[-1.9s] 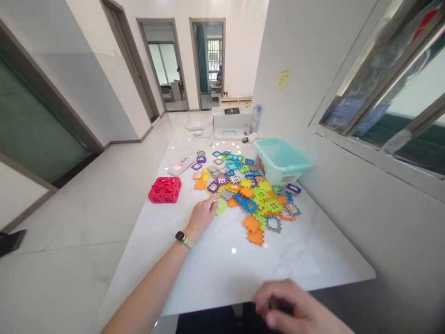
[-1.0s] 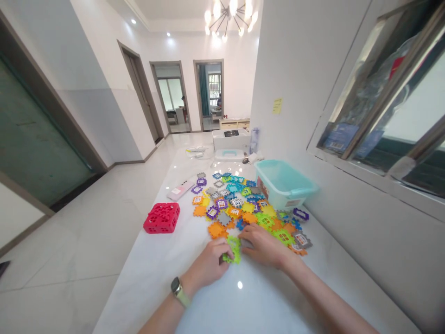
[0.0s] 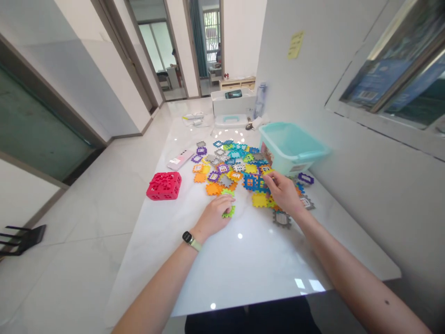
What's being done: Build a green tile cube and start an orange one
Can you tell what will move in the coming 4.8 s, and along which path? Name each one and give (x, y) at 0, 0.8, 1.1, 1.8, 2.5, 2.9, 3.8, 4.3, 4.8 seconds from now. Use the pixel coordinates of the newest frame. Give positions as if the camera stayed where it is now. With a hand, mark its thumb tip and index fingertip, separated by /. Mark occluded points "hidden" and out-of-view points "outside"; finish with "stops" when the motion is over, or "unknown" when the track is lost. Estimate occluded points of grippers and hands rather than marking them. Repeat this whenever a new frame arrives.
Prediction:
green window tile: (229, 212) (228, 213) (226, 213) (223, 221) (222, 221) (224, 224) (217, 233) stops
green window tile: hidden (269, 199) (269, 199) (239, 220) (235, 222) (233, 224) (229, 226) stops
green lattice tile: (228, 194) (228, 194) (228, 194) (228, 194) (228, 194) (231, 197) (229, 205) (226, 198) hidden
solid orange tile: (214, 189) (214, 189) (214, 189) (214, 189) (214, 189) (214, 189) (218, 194) (211, 193) (205, 193)
left hand: (226, 214)/(227, 216) (232, 221)/(230, 213) (233, 221)/(231, 201) (226, 232)/(227, 216) (224, 234)/(220, 216) (230, 239)/(232, 219) (219, 206)/(230, 199) (220, 202)/(227, 196) (219, 197)/(220, 198)
right hand: (264, 177)/(264, 184) (273, 180)/(265, 178) (272, 206)/(263, 193) (241, 230)/(233, 217) (233, 214)/(226, 203) (232, 206)/(235, 203) (233, 208)/(227, 202) (234, 202)/(225, 199) unknown

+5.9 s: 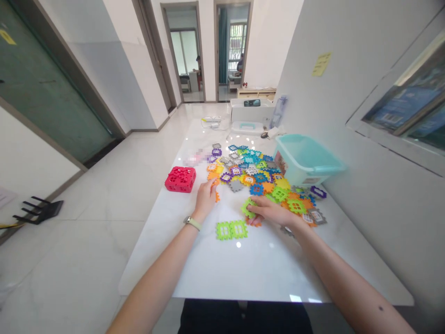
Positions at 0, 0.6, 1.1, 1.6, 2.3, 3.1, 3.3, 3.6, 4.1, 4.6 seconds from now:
green window tile: (224, 231) (216, 232) (223, 235) (219, 233) (218, 234) (214, 236) (214, 235) (218, 225) (224, 234) (225, 244)
green window tile: (238, 229) (225, 218) (224, 218) (223, 217) (220, 218) (216, 218) (216, 219) (220, 213) (225, 223) hidden
green lattice tile: (249, 208) (251, 211) (238, 218) (237, 220) (231, 215) (227, 215) (227, 215) (231, 214) (235, 222) (237, 228)
green lattice tile: (279, 194) (279, 194) (279, 194) (279, 194) (276, 192) (225, 231) (225, 231) (231, 228) (235, 239) (238, 245)
green lattice tile: (296, 206) (296, 206) (296, 206) (296, 206) (296, 206) (296, 206) (296, 206) (296, 206) (291, 206) (255, 230)
left hand: (214, 189)/(217, 182) (229, 228)/(229, 217) (225, 229)/(226, 214) (223, 225)/(227, 215) (223, 237)/(231, 213) (221, 244)/(228, 217) (221, 243)/(228, 216) (226, 235)/(229, 211) (233, 246)/(238, 218) (237, 251)/(241, 221)
right hand: (247, 204)/(250, 207) (249, 209)/(248, 204) (243, 217)/(241, 215) (236, 220)/(236, 219) (275, 198)/(274, 192) (234, 240)/(225, 236) (238, 241)/(224, 233) (246, 225)/(237, 218) (291, 213)/(289, 205) (261, 237)/(249, 223)

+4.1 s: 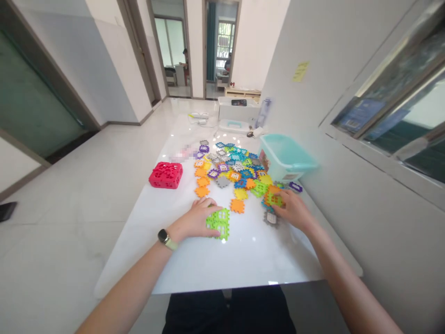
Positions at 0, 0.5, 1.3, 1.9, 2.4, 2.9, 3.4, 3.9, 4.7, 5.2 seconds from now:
green window tile: (212, 227) (212, 236) (212, 239) (214, 239) (213, 241) (212, 242) (218, 255) (227, 237) (225, 242) (227, 244)
green window tile: (213, 216) hidden hidden hidden hidden hidden (206, 241) (212, 236) (209, 238) (210, 241)
green lattice tile: (222, 215) (225, 221) (224, 223) (225, 224) (224, 225) (223, 224) (217, 229) (212, 221) (212, 224) (214, 226)
green lattice tile: (222, 231) (225, 236) (226, 238) (226, 238) (226, 238) (226, 239) (228, 239) (226, 220) (227, 226) (229, 228)
green lattice tile: (274, 199) (241, 221) (233, 219) (230, 219) (232, 217) (228, 218) (223, 218) (212, 208) (214, 210) (216, 213)
green lattice tile: (259, 189) (259, 189) (259, 189) (259, 189) (259, 189) (259, 189) (262, 187) (231, 206) (230, 209) (230, 215)
left hand: (220, 238)/(226, 211) (224, 242)/(229, 214) (226, 239)/(229, 215) (228, 235)/(228, 214) (228, 235)/(229, 215) (227, 234)/(223, 217) (224, 223)/(227, 214) (216, 213)/(216, 211) (217, 216)/(217, 214) (217, 218)/(221, 214)
right hand: (273, 205)/(271, 198) (247, 227)/(236, 215) (239, 224)/(230, 214) (235, 223)/(231, 213) (236, 222)/(242, 215) (233, 226)/(232, 218) (261, 190)/(264, 185) (230, 207)/(232, 207) (230, 212)/(231, 213) (227, 222)/(229, 219)

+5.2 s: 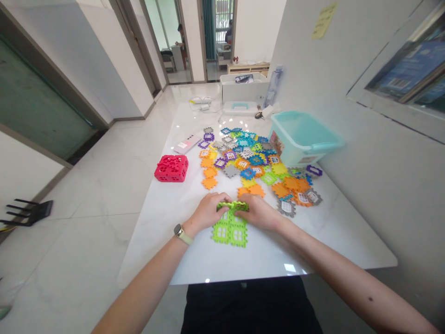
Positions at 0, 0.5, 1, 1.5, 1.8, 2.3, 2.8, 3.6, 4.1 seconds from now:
green window tile: (238, 236) (237, 238) (236, 238) (235, 239) (239, 233) (244, 229) (245, 229) (242, 243) (242, 241)
green window tile: (221, 233) (220, 234) (219, 235) (218, 235) (222, 235) (231, 238) (230, 237) (227, 251) (226, 249)
green lattice tile: (224, 218) (223, 220) (222, 220) (221, 220) (220, 218) (222, 221) (223, 221) (221, 234) (220, 232)
green lattice tile: (225, 205) (224, 207) (223, 206) (222, 208) (219, 208) (219, 212) (221, 213) (220, 225) hidden
green lattice tile: (240, 206) (240, 208) (239, 208) (239, 211) (234, 205) (231, 204) (233, 207) (232, 216) (231, 216)
left hand: (227, 209)/(230, 206) (230, 211)/(232, 208) (232, 211)/(231, 212) (224, 216)/(230, 202) (224, 216)/(227, 202) (229, 220)/(233, 193) (225, 216)/(240, 202) (231, 227)/(243, 211) (231, 224)/(242, 209)
right hand: (237, 213)/(240, 210) (236, 212)/(240, 214) (234, 213)/(237, 215) (244, 219)/(237, 209) (261, 199)/(250, 192) (266, 183)/(271, 179) (268, 182)/(268, 175) (266, 183)/(267, 171) (264, 177)/(263, 168)

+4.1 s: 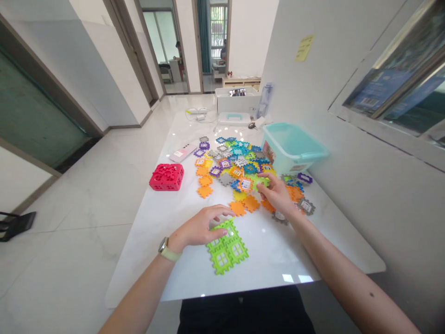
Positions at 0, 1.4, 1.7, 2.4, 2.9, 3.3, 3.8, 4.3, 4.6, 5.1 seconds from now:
green window tile: (237, 250) (233, 246) (229, 234) (230, 242) (232, 244) (231, 247) (232, 245) (234, 250) (236, 249) (247, 242)
green window tile: (222, 260) (218, 255) (216, 246) (217, 253) (219, 258) (218, 259) (220, 257) (217, 242) (219, 242) (230, 241)
green lattice tile: (216, 242) (211, 239) (207, 232) (209, 237) (210, 242) (210, 242) (211, 242) (224, 227) (226, 226) (230, 223)
green lattice tile: (230, 234) (225, 230) (219, 221) (222, 227) (223, 230) (223, 233) (223, 233) (239, 234) (241, 233) (245, 223)
green lattice tile: hidden (209, 231) (207, 230) (202, 230) hidden hidden hidden (220, 218) (219, 218) (224, 220)
green lattice tile: (227, 225) (221, 219) (214, 211) (214, 218) hidden hidden hidden hidden hidden (222, 239)
green square tile: (261, 183) (241, 208) (235, 204) (233, 215) (226, 218) (223, 220) (222, 221) (229, 217) (230, 216) (231, 213)
left hand: (226, 233)/(237, 217) (213, 227)/(228, 218) (206, 219)/(219, 211) (212, 232)/(207, 207) (221, 251)/(221, 230) (222, 252)/(220, 228) (219, 252)/(218, 227) (216, 219)/(207, 199) (222, 227)/(210, 198) (231, 214)/(233, 201)
right hand: (258, 185)/(257, 177) (240, 205)/(243, 202) (237, 204)/(236, 200) (232, 217)/(234, 222) (229, 217)/(237, 228) (228, 219)/(236, 229) (227, 220)/(234, 226) (237, 224)/(238, 223) (237, 223)/(237, 224) (276, 186)/(275, 186)

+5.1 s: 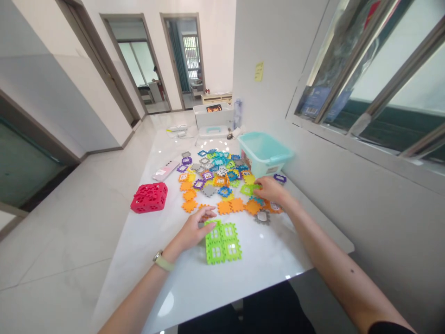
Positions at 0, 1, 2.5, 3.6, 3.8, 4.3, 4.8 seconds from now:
green window tile: (232, 250) (225, 250) (226, 250) (224, 246) (225, 244) (232, 252) (225, 266)
green window tile: (216, 252) (209, 250) (210, 250) (209, 249) (210, 248) (223, 266) (210, 254)
green lattice tile: (214, 234) (209, 233) (210, 233) (207, 231) (207, 230) (211, 251) (219, 238)
green lattice tile: (229, 231) (223, 232) (224, 234) (222, 229) (220, 227) (220, 239) (232, 248)
green lattice tile: (208, 232) (201, 233) (203, 233) (202, 230) (201, 231) (206, 255) (213, 230)
green lattice tile: (208, 252) (200, 251) (203, 250) (202, 248) (203, 249) (218, 272) (204, 248)
green square tile: (213, 224) (209, 224) (210, 223) (207, 220) (206, 221) (206, 242) (224, 223)
green square tile: (254, 189) (225, 218) (222, 220) (221, 218) (220, 217) (216, 229) (237, 236)
green square tile: hidden (262, 183) (262, 183) (266, 183) (261, 186) (254, 186) (231, 223)
left hand: (214, 225)/(215, 211) (211, 272)/(213, 220) (211, 264)/(213, 219) (212, 264)/(208, 216) (212, 274)/(208, 216) (205, 287)/(207, 220) (216, 278)/(218, 220)
right hand: (254, 190)/(254, 190) (226, 219)/(224, 223) (215, 224)/(223, 224) (267, 185)/(268, 185) (263, 191)/(264, 187) (263, 185)/(257, 181) (234, 225)/(231, 220)

